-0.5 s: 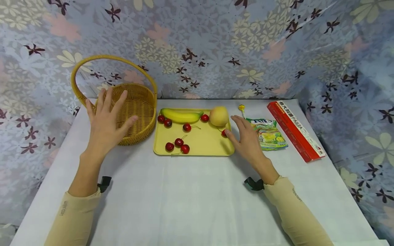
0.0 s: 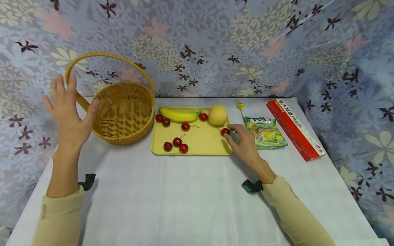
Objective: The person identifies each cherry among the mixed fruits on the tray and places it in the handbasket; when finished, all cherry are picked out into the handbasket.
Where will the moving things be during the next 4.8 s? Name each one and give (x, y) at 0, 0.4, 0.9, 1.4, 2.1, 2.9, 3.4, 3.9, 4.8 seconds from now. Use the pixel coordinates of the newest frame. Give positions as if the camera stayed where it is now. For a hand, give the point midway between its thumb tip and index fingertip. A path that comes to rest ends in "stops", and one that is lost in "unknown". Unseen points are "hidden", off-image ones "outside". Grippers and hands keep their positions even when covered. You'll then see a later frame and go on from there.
red cherry: (225, 132) (225, 132) (224, 133) (224, 133) (223, 135) (197, 123) (162, 115) (143, 116) (114, 110)
left hand: (93, 89) (73, 93) (93, 102) (99, 106) stops
right hand: (230, 131) (230, 132) (229, 133) (228, 133) (227, 135) (202, 124) (167, 116) (148, 117) (192, 120)

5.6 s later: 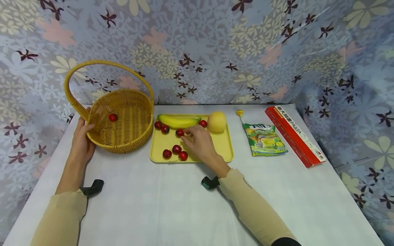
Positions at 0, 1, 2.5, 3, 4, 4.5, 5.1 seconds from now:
red cherry: (180, 133) (178, 133) (172, 127) (146, 126) (121, 139) stops
right hand: (188, 135) (184, 135) (174, 130) (150, 129) (174, 131) (170, 145) (169, 154)

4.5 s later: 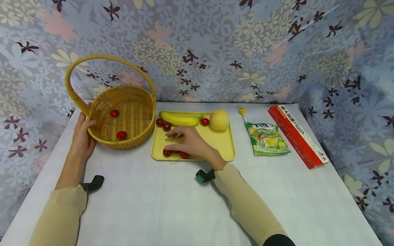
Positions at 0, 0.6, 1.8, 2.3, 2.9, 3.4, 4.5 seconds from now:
red cherry: (167, 152) (167, 150) (148, 122) (113, 120) stops
right hand: (172, 143) (170, 152) (151, 123) (149, 124) (170, 140) (176, 145) (178, 146)

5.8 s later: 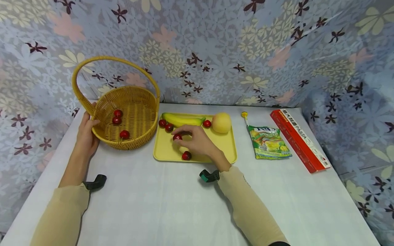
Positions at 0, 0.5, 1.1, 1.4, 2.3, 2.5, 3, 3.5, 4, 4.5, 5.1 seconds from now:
red cherry: (177, 138) (160, 122) (135, 133) stops
red cherry: (207, 124) (207, 124) (207, 124) (207, 124) (207, 124) (206, 124) (206, 124) (204, 129) (201, 130) (182, 124) (148, 120)
right hand: (179, 138) (161, 123) (154, 119) (180, 117) (212, 125) (210, 125) (209, 125) (207, 129) (203, 130) (184, 124) (152, 119)

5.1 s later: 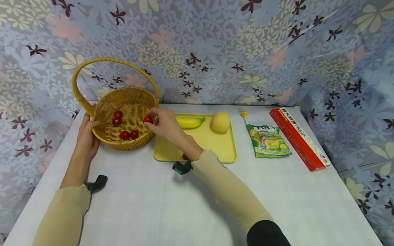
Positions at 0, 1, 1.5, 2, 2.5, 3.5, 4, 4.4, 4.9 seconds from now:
red cherry: (148, 120) (134, 118) stops
right hand: (151, 120) (182, 137) (185, 150) (188, 153) (189, 152) stops

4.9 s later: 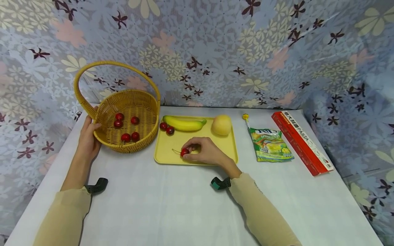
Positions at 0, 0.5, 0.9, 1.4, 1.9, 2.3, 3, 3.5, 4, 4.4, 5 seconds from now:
red cherry: (185, 152) (175, 134) (155, 124) (145, 134) stops
red cherry: (170, 131) (170, 131) (170, 131) (170, 131) (170, 131) (168, 134) (165, 146) (169, 136) (160, 123) (150, 123) (135, 109)
right hand: (188, 153) (179, 135) (159, 125) (169, 123) (176, 133) (173, 137) (168, 148) (173, 136) (164, 124) (158, 119) (169, 124)

